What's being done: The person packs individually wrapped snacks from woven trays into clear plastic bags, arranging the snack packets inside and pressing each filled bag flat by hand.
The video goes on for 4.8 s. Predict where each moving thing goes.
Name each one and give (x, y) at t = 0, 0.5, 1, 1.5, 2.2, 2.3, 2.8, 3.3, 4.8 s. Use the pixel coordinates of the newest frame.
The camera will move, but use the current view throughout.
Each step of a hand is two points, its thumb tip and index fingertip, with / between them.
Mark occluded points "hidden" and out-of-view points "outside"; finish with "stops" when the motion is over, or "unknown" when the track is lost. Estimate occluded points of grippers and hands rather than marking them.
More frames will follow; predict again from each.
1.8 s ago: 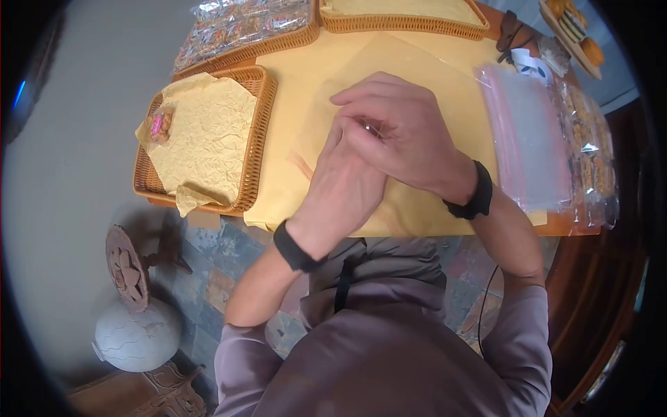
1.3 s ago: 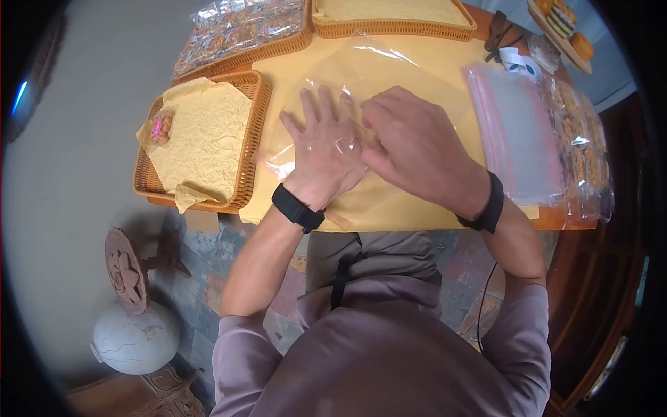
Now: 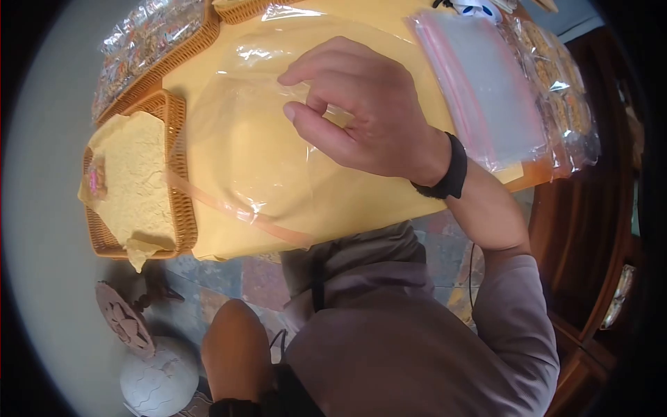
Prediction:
clear plastic bag: hidden (260, 134) (264, 124) (258, 117) (254, 111) (255, 106) (252, 105) (256, 119) (299, 111)
wrapped square nut snack: hidden hidden hidden hidden hidden hidden (107, 95) (76, 113) (292, 65)

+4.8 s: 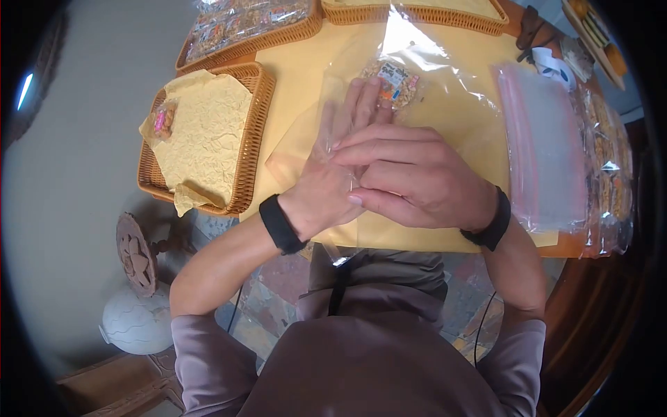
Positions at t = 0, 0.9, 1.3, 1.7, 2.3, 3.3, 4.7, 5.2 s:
clear plastic bag: (386, 125) (365, 141) (364, 136) (358, 142) (360, 137) (355, 126) (357, 144) (370, 146)
wrapped square nut snack: (392, 84) (393, 71) (393, 62) (384, 54) (385, 45) (383, 50) stops
wrapped square nut snack: hidden hidden hidden hidden hidden hidden (289, 156) (408, 116)
left hand: (393, 170)/(395, 109) (402, 158)/(388, 91) (406, 149)/(394, 79) (401, 150)/(387, 73) (405, 145)/(379, 67) (208, 26)/(196, 39) (277, 154)/(273, 118) (367, 135)/(363, 105)
right hand: (358, 190)/(376, 180) (392, 121)/(424, 66) (397, 127)/(430, 62) (397, 131)/(428, 67) (396, 125)/(430, 70) (410, 88)/(433, 43) (421, 91)/(432, 60) (434, 74)/(448, 49)

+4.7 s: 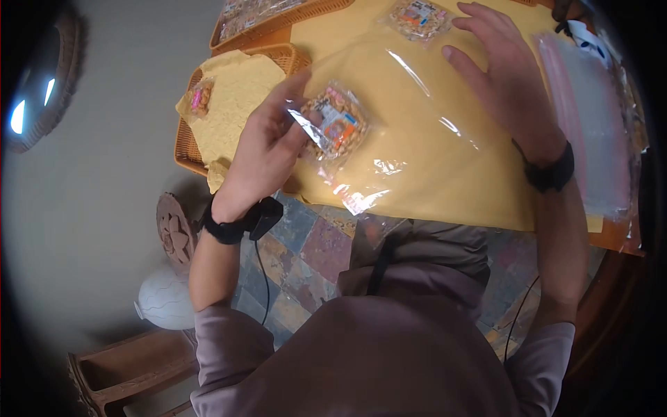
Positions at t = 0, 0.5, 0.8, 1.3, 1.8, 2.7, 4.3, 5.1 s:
wrapped square nut snack: (331, 123) (448, 79) (461, 76) (485, 71) (493, 70) stops
left hand: (319, 119)/(313, 85) (411, 100)/(405, 71) (434, 101)/(431, 83) (453, 122)/(453, 86) (468, 146)/(484, 97) (452, 122)/(440, 48) (245, 313)/(217, 242) (144, 105)/(106, 20)
right hand: (463, 55)/(470, 23) (474, 37)/(484, 12) (479, 29)/(494, 6) (502, 6)/(507, 4) (503, 14)/(510, 20) (488, 20)/(492, 19) outside unknown

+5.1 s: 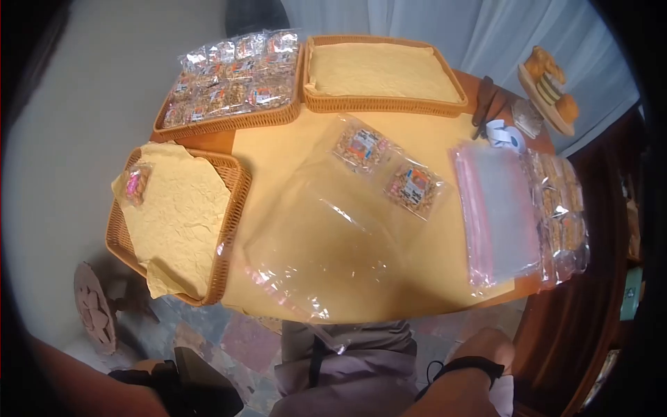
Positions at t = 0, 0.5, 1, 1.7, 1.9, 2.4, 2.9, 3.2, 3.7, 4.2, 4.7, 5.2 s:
wrapped square nut snack: hidden hidden hidden hidden hidden hidden hidden hidden hidden (209, 74) (178, 89) (220, 339)

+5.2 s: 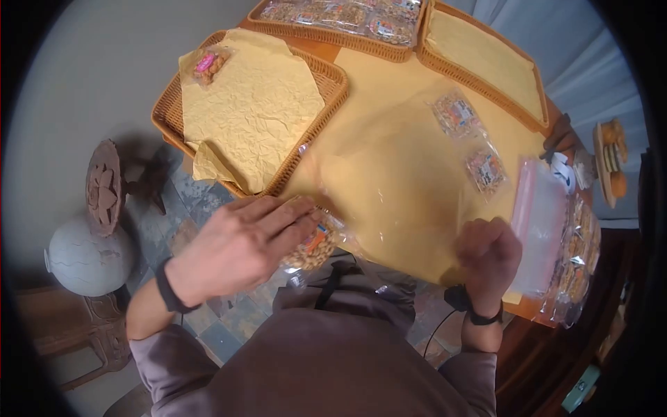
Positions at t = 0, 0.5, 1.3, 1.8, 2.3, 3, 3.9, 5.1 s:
clear plastic bag: (401, 182) (406, 173) (410, 173) (409, 174) (411, 175) (409, 177) (400, 166) (400, 172)
wrapped square nut snack: (310, 240) (422, 180) (458, 142) (469, 133) (476, 130) (469, 119) (463, 120) (463, 120)
left hand: (288, 244)/(313, 211) (390, 187)/(415, 148) (423, 149)/(422, 130) (450, 161)/(437, 153) (450, 185)/(465, 143) (437, 170)/(451, 128) (311, 175)/(320, 158) outside
right hand: (471, 241)/(478, 244) (402, 231)/(409, 192) (414, 239)/(415, 224) (411, 243)/(409, 232) (408, 239)/(408, 230) (405, 242)/(408, 234) (459, 179)/(464, 161) (429, 197)/(428, 198)

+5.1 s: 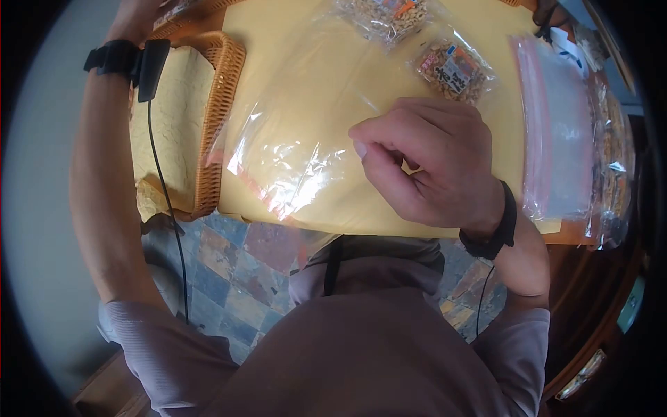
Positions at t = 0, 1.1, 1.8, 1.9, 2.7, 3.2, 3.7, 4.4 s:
clear plastic bag: (349, 109) (345, 110) (344, 106) (340, 107) (339, 110) (337, 109) (348, 104) (373, 96)
wrapped square nut snack: hidden (271, 181) (234, 197) (228, 196) (267, 146) (273, 124) (339, 112) (393, 82)
left hand: outside (271, 193)/(250, 132) (241, 208)/(205, 129) (235, 209)/(207, 138) (267, 169)/(257, 117) (281, 150)/(268, 104) (313, 130)/(308, 79) (345, 94)/(365, 77)
right hand: (373, 140)/(365, 145) (315, 262)/(301, 242) (321, 266)/(310, 239) (321, 269)/(312, 241) (313, 260)/(324, 234) (315, 236)/(337, 219) (304, 216)/(325, 176) (309, 194)/(328, 159)

